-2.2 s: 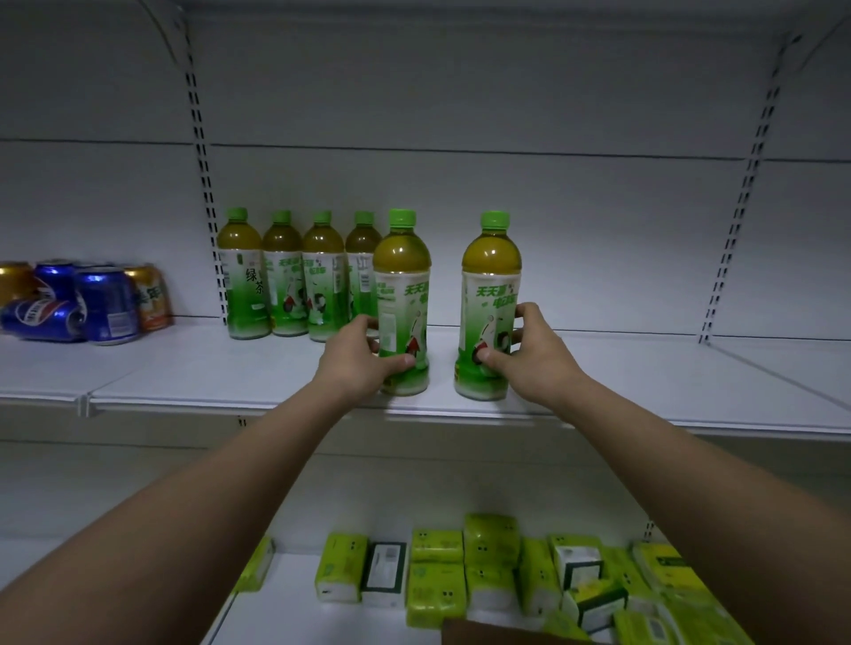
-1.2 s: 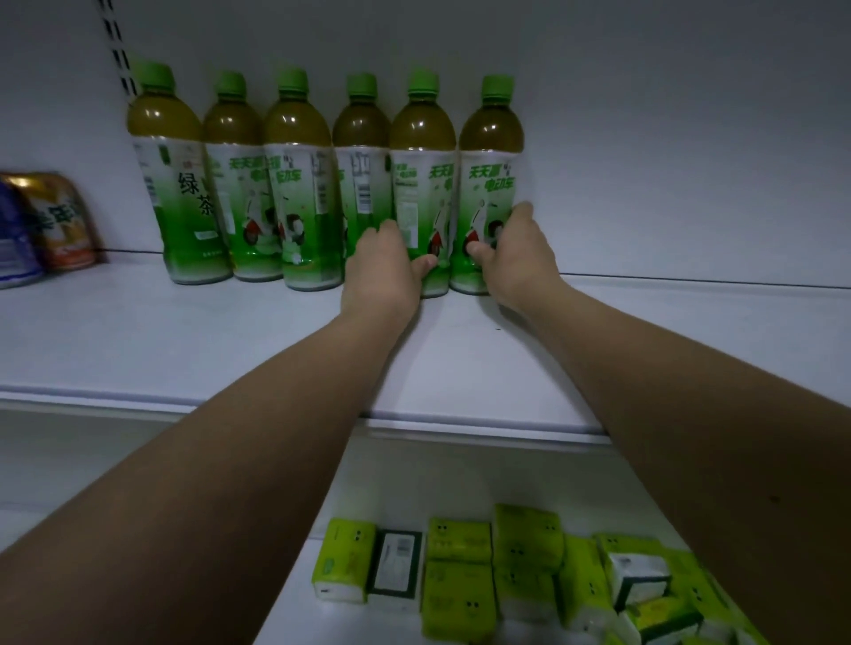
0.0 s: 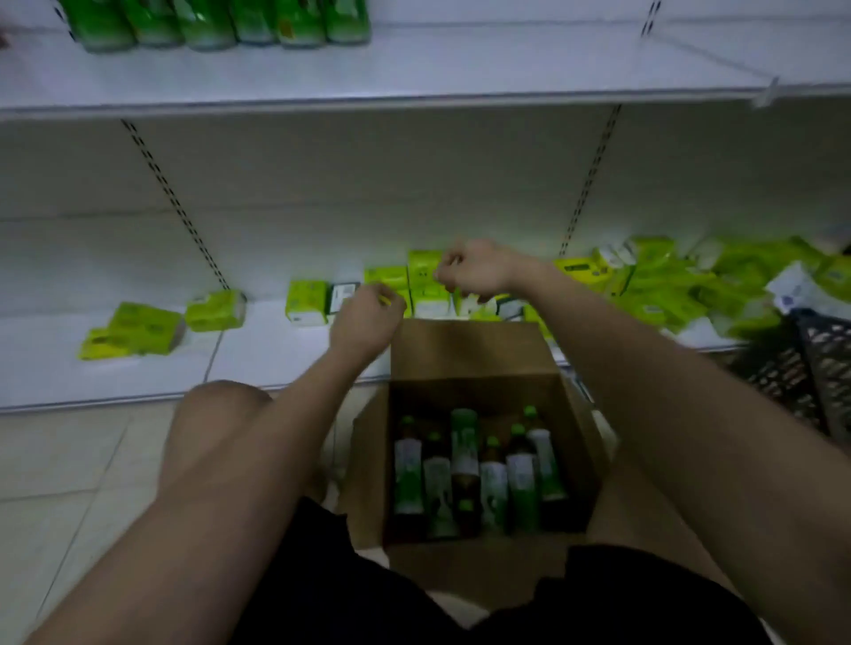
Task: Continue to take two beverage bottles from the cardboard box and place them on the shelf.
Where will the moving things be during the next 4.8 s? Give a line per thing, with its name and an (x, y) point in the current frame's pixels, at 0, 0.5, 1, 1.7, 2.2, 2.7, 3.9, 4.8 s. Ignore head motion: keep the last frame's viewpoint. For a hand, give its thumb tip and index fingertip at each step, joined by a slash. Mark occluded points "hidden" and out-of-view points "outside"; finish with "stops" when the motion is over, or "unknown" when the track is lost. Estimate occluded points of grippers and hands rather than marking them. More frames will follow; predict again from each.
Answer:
green tea bottle: (439, 487) (439, 487) (439, 487) (440, 480) (441, 453) (440, 396) outside outside
green tea bottle: (521, 479) (521, 479) (521, 479) (524, 471) (506, 457) (480, 415) outside outside
left hand: (399, 300)/(399, 308) (433, 475)/(429, 483) (451, 512)/(448, 522) (472, 508)/(443, 508) (466, 484)/(454, 480) (469, 444)/(457, 426) (402, 36)/outside (174, 21)/outside
right hand: (440, 275)/(445, 289) (504, 471)/(502, 477) (487, 506)/(503, 512) (511, 479)/(542, 463) (515, 456)/(528, 450) (496, 421)/(500, 413) outside/(522, 2) outside

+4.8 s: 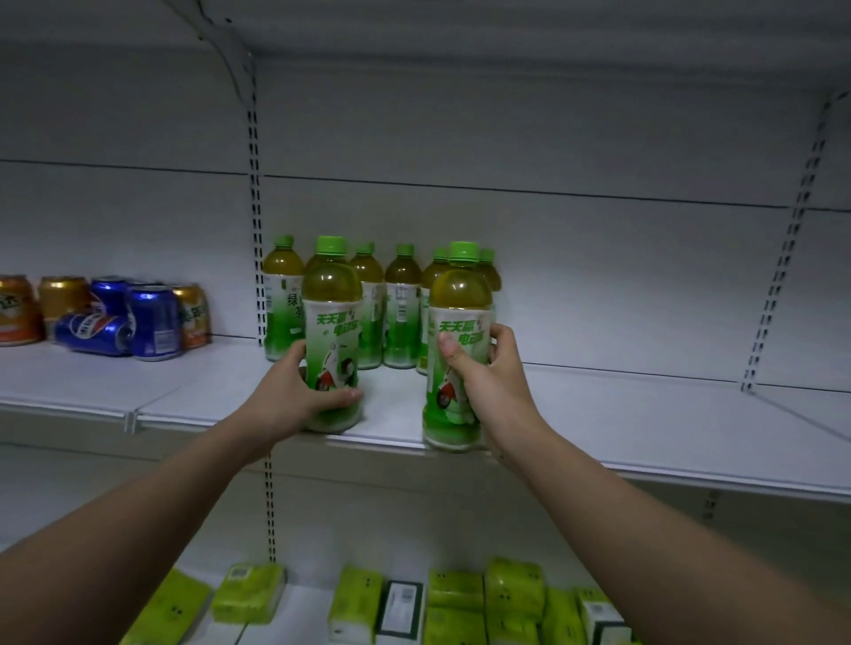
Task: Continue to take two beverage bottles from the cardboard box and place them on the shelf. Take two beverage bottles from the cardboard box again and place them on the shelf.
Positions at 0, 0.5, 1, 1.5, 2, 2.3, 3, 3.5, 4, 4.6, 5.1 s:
green tea bottle: (332, 332) (279, 314) (275, 300) (276, 303) (277, 302) (278, 301) (277, 310) stops
green tea bottle: (459, 346) (397, 328) (341, 308) (333, 308) (325, 303) stops
left hand: (364, 393)/(338, 345) (302, 371)/(280, 335) (291, 348)/(254, 336) (295, 356)/(256, 335) (294, 357)/(259, 336) (294, 359)/(261, 336) (411, 475)/(417, 462) outside outside outside outside
right hand: (440, 332)/(465, 320) (372, 323)/(403, 311) (314, 306)/(346, 296) (310, 348)/(347, 301) (304, 353)/(339, 325) (308, 356)/(343, 330) (446, 463)/(442, 460) outside outside outside outside

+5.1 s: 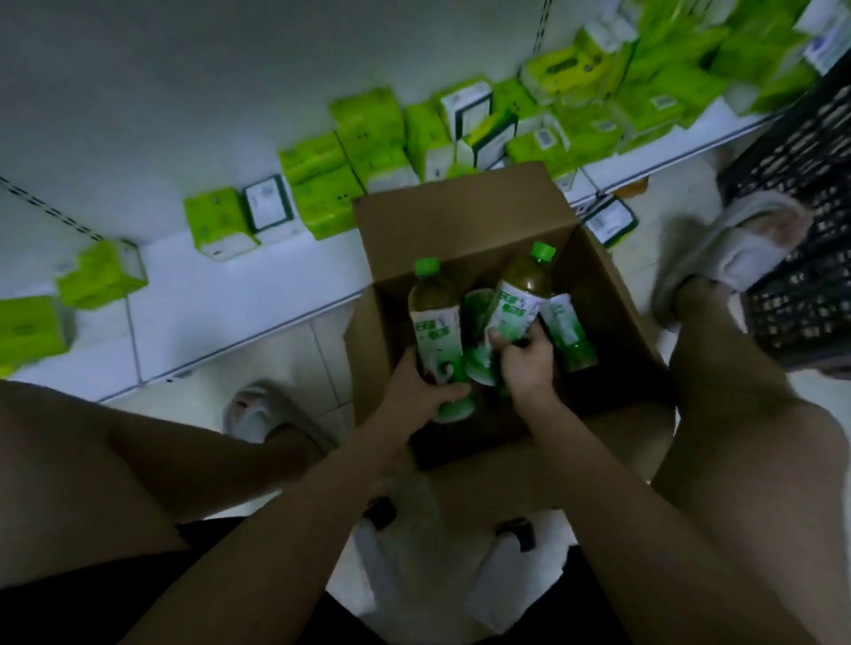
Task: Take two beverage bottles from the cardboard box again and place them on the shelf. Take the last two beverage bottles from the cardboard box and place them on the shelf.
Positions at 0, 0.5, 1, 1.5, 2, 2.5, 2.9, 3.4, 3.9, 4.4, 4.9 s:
green tea bottle: (439, 342) (44, 1) hidden hidden hidden hidden outside stops
green tea bottle: (512, 313) outside hidden hidden hidden outside outside stops
green tea bottle: (477, 332) (477, 332) (477, 332) (477, 332) (477, 332) (477, 332) (477, 332) (477, 332) (477, 332) (481, 335) (492, 321)
green tea bottle: (565, 326) (565, 326) (565, 326) (565, 326) (565, 326) (565, 326) (565, 326) (565, 326) (565, 326) (546, 307) (557, 326)
left hand: (473, 385)/(435, 345) (186, 158)/(97, 55) unknown
right hand: (491, 332)/(502, 323) (324, 80)/outside unknown

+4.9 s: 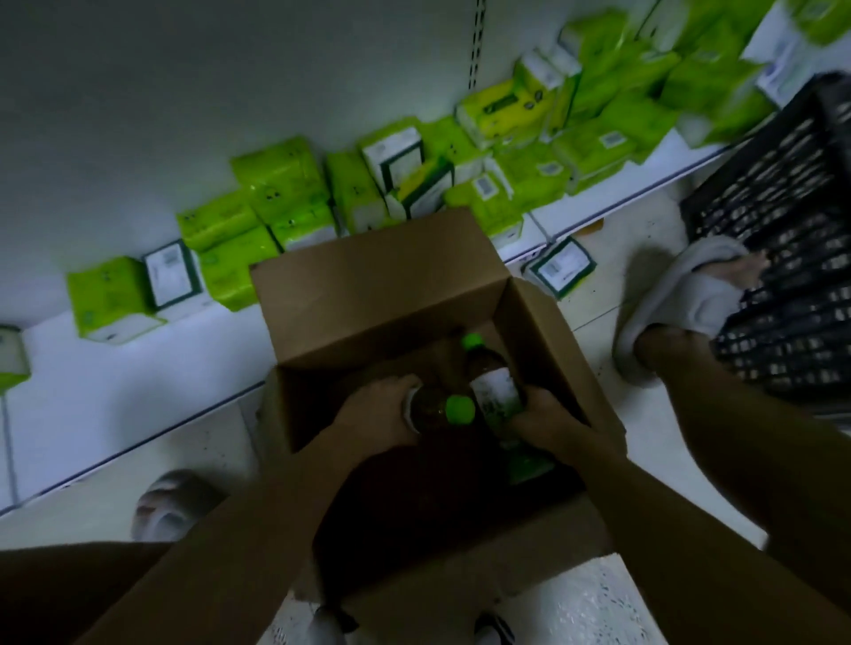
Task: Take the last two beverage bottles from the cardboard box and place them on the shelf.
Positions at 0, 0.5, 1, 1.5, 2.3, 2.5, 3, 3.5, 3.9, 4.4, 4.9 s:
green tea bottle: (428, 410) (86, 292) hidden hidden hidden hidden hidden hidden hidden hidden hidden
green tea bottle: (504, 407) (469, 162) hidden hidden hidden hidden hidden hidden hidden hidden hidden
left hand: (422, 437)/(425, 390) (161, 366)/(59, 178) unknown
right hand: (498, 427)/(495, 400) (453, 273)/(476, 126) unknown

